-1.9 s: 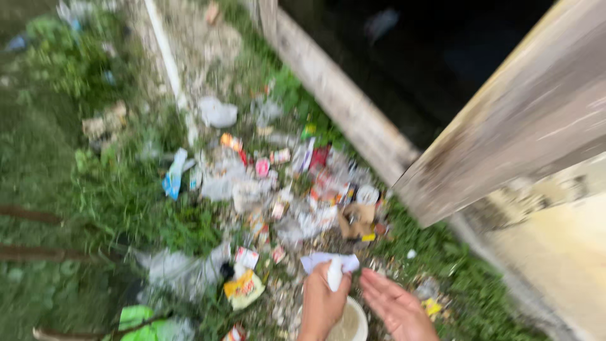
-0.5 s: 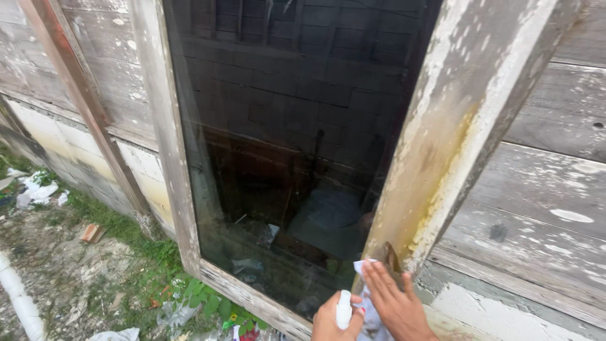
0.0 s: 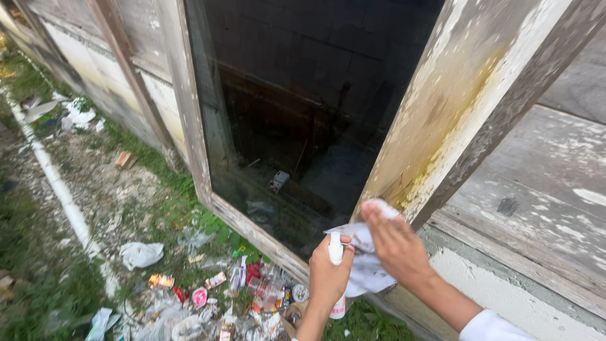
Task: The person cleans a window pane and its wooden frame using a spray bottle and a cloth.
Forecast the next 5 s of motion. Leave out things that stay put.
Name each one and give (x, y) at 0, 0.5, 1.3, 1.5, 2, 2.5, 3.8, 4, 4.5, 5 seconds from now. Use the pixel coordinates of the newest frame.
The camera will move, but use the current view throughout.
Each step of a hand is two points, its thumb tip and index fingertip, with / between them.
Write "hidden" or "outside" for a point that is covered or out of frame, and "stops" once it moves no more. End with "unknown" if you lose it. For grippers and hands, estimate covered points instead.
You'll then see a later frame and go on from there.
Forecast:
small white spray bottle with pink label: (336, 268) (330, 288) (307, 312) (299, 315) (286, 317) (295, 335) (319, 309) (330, 298) (332, 282) (337, 287)
white cleaning cloth: (365, 260) (389, 273) (358, 280) (353, 294) (344, 257) (329, 317) outside outside outside outside
left hand: (350, 247)/(349, 243) (341, 265)/(340, 263) (319, 287)/(317, 286) (311, 290)/(310, 286) (297, 290)/(295, 288) (315, 323)/(308, 303) (339, 294)/(330, 270) (350, 284)/(342, 261) (345, 261)/(337, 248) (353, 268)/(344, 255)
right hand: (387, 229)/(372, 203) (382, 245)/(365, 222) (358, 278)/(338, 257) (362, 291)/(339, 272) (363, 245)/(351, 223) (334, 295)/(325, 290) outside/(324, 328) (330, 336)/(337, 322) (345, 332)/(346, 328) outside

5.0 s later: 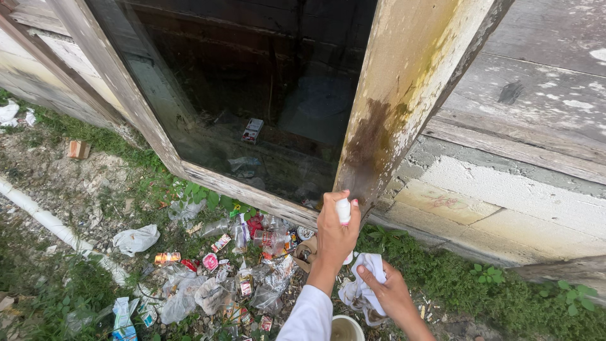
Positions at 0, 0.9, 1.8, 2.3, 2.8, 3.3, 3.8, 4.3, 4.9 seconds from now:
small white spray bottle with pink label: (344, 224) (340, 228) (331, 246) (322, 250) (311, 251) (302, 261) (309, 263) (330, 256) (335, 237)
white cleaning cloth: (367, 282) (379, 277) (399, 140) (383, 196) (378, 129) (363, 216) (375, 236) (375, 248) (410, 120)
left hand: (356, 201)/(344, 190) (354, 208)/(341, 200) (348, 232)/(332, 217) (339, 236)/(323, 221) (327, 237)/(312, 222) (318, 246)/(303, 229) (335, 250)/(317, 223) (352, 249)/(339, 217) (350, 222)/(336, 200)
right hand: (360, 269)/(359, 268) (369, 270)/(374, 264) (393, 143)/(400, 132) (370, 215)/(345, 197) (373, 140)/(372, 119) (359, 234)/(335, 220) (396, 213)/(385, 200) (368, 241)/(369, 214) (377, 153)/(361, 136)

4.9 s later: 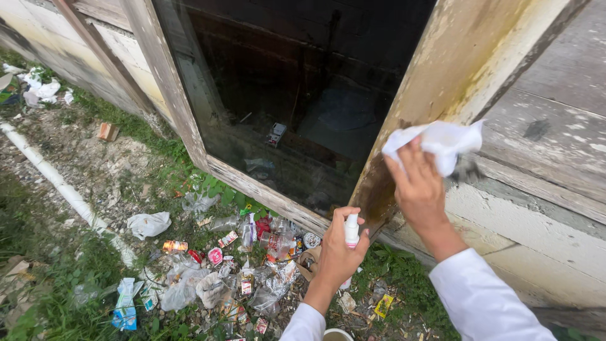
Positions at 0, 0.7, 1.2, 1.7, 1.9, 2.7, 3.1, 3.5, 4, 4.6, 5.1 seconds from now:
small white spray bottle with pink label: (349, 244) (350, 251) (388, 278) (378, 251) (384, 234) (387, 200) (370, 204) (366, 211) (357, 220) stops
white cleaning cloth: (436, 142) (397, 250) (443, 224) (469, 141) (478, 107) (388, 254) (414, 204) (433, 119) (394, 201) (384, 163) (414, 143)
left hand: (365, 232)/(355, 210) (371, 238)/(358, 212) (416, 279)/(408, 249) (401, 240)/(394, 219) (408, 221)/(399, 197) (403, 181)/(396, 164) (386, 181)/(376, 169) (383, 191)/(373, 177) (373, 200)/(360, 186) (375, 208)/(362, 189) (377, 206)/(364, 187)
right hand: (400, 169)/(387, 152) (411, 230)/(395, 221) (448, 218)/(453, 190) (463, 143)/(483, 114) (424, 149)/(434, 123) (396, 264)/(385, 242) (425, 207)/(424, 190) (402, 140)/(427, 103) (382, 215)/(366, 194) (386, 181)/(388, 154) (413, 152)/(407, 136)

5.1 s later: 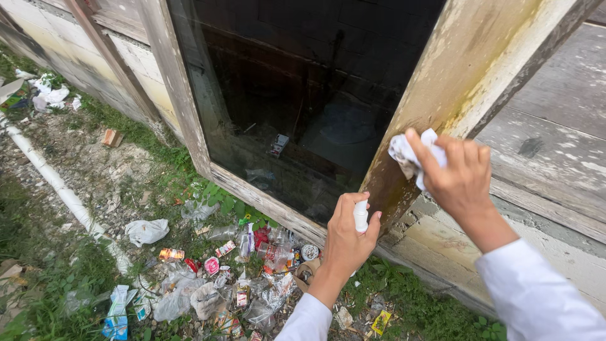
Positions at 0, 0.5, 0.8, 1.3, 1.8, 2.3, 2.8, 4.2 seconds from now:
small white spray bottle with pink label: (359, 229) (369, 231) (378, 226) (382, 228) (371, 230) (366, 236) (356, 241) (348, 236)
white cleaning cloth: (415, 154) (403, 213) (438, 190) (450, 167) (389, 207) (394, 208) (406, 191) (374, 220)
left hand: (378, 214)/(366, 195) (389, 216)/(376, 196) (400, 211)/(385, 191) (406, 214)/(390, 193) (391, 214)/(376, 195) (385, 218)/(370, 200) (374, 222)/(360, 205) (359, 221)/(351, 202)
right hand: (414, 164)/(408, 147) (411, 227)/(409, 216) (447, 196)/(446, 195) (437, 178)/(453, 152) (394, 225)/(390, 212) (385, 225)/(379, 205) (380, 198)/(375, 176) (381, 229)/(373, 213)

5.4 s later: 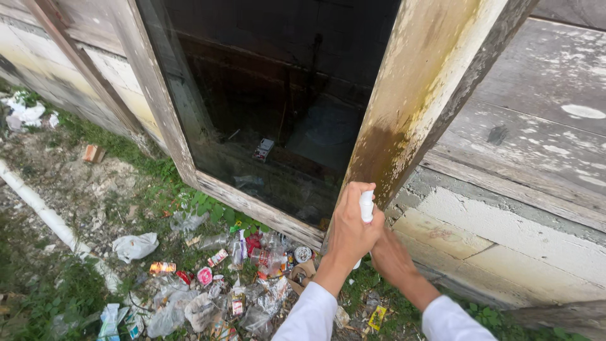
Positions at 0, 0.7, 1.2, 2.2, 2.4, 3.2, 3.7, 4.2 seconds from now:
small white spray bottle with pink label: (365, 220) (378, 195) (363, 208) (345, 229) (348, 230) (342, 233) (348, 230) (348, 221)
white cleaning cloth: hidden (375, 249) (413, 157) (372, 220) (375, 225) (374, 224) (374, 218) (384, 195)
left hand: (373, 207)/(368, 185) (387, 178)/(385, 160) (375, 192)/(369, 175) (356, 213)/(349, 196) (357, 214)/(351, 196) (352, 218)/(346, 199) (359, 218)/(350, 194) (356, 207)/(347, 182)
right hand: (373, 244)/(366, 229) (379, 265)/(372, 245) (406, 171)/(413, 142) (381, 230)/(373, 203) (384, 237)/(376, 213) (383, 233)/(373, 208) (378, 235)/(372, 209) (398, 208)/(394, 180)

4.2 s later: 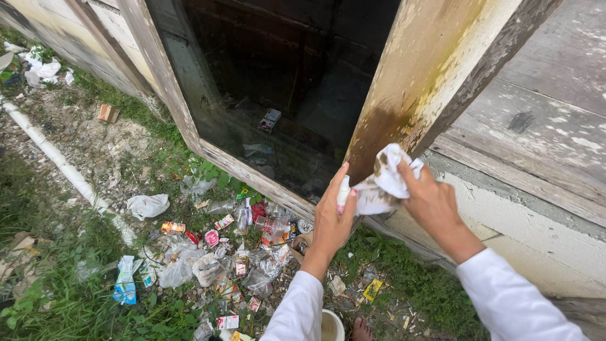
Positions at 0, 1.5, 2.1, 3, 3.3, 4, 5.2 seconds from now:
white cleaning cloth: (386, 178) (386, 160) (395, 161) (380, 187) (372, 205) (369, 202) (359, 212)
right hand: (399, 192)/(399, 163) (388, 185)/(393, 143) (400, 181)/(403, 142) (384, 207)/(381, 174) (381, 217)/(369, 179) (378, 215)/(370, 176) (361, 222)/(354, 190)

